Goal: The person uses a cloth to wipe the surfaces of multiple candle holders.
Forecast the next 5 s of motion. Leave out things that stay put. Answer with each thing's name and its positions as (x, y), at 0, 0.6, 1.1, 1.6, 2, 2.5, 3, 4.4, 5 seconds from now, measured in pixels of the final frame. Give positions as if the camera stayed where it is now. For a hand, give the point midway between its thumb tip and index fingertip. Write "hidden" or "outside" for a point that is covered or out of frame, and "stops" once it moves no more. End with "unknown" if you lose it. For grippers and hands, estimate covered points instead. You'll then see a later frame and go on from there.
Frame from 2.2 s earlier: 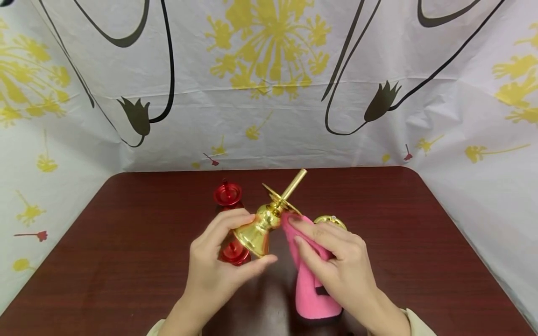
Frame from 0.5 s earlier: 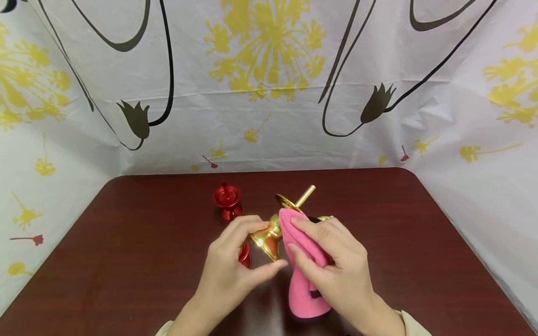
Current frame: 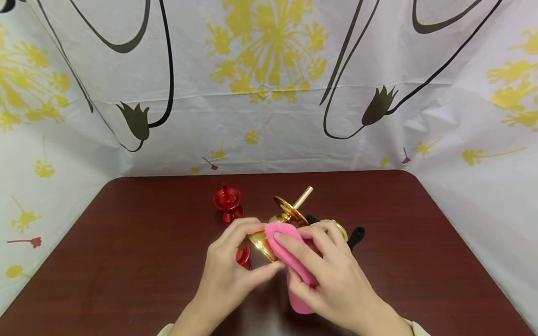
gold candle holder: (277, 222) (277, 231) (268, 232) (269, 221) (273, 215) (271, 215) (269, 218) (281, 214) (281, 215)
left hand: (282, 247) (287, 249) (279, 246) (273, 238) (275, 231) (274, 233) (271, 237) (279, 241) (279, 243)
right hand: (291, 249) (300, 234) (288, 230) (298, 239) (299, 235) (290, 247) (296, 243) (284, 238) (281, 239)

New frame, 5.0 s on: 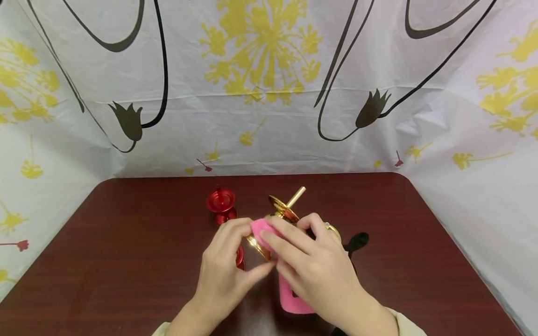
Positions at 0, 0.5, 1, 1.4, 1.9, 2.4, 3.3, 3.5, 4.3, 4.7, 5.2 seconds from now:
gold candle holder: (275, 217) (265, 240) (266, 237) (266, 231) (261, 216) (254, 210) (252, 210) (255, 212) (267, 220) (266, 215) (256, 207)
pink cloth with black trim: (287, 273) (288, 262) (295, 261) (295, 259) (292, 256) (283, 253) (279, 258) (281, 260) (292, 269) (299, 269) (295, 266)
left hand: (273, 244) (274, 245) (277, 247) (276, 242) (268, 234) (259, 229) (250, 227) (253, 231) (265, 243) (265, 237) (259, 226)
right hand: (274, 240) (273, 225) (282, 225) (287, 226) (289, 224) (289, 223) (286, 226) (285, 226) (280, 226) (288, 220) (287, 222)

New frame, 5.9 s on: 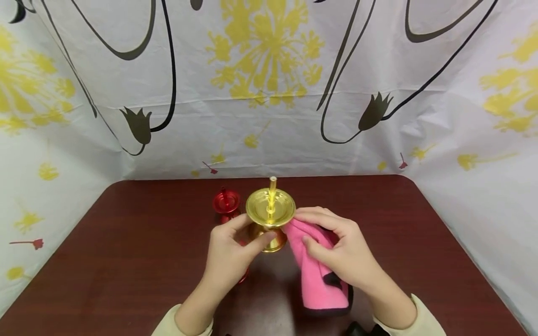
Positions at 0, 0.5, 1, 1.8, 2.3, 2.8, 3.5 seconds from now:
gold candle holder: (271, 216) (282, 214) (297, 206) (302, 202) (301, 204) (299, 203) (295, 200)
pink cloth with black trim: (318, 266) (362, 255) (386, 246) (407, 249) (397, 256) stops
left hand: (278, 224) (289, 222) (303, 215) (308, 208) (305, 209) (303, 207) (291, 201)
right hand: (303, 230) (350, 222) (374, 214) (386, 221) (377, 231) (386, 223) (389, 227)

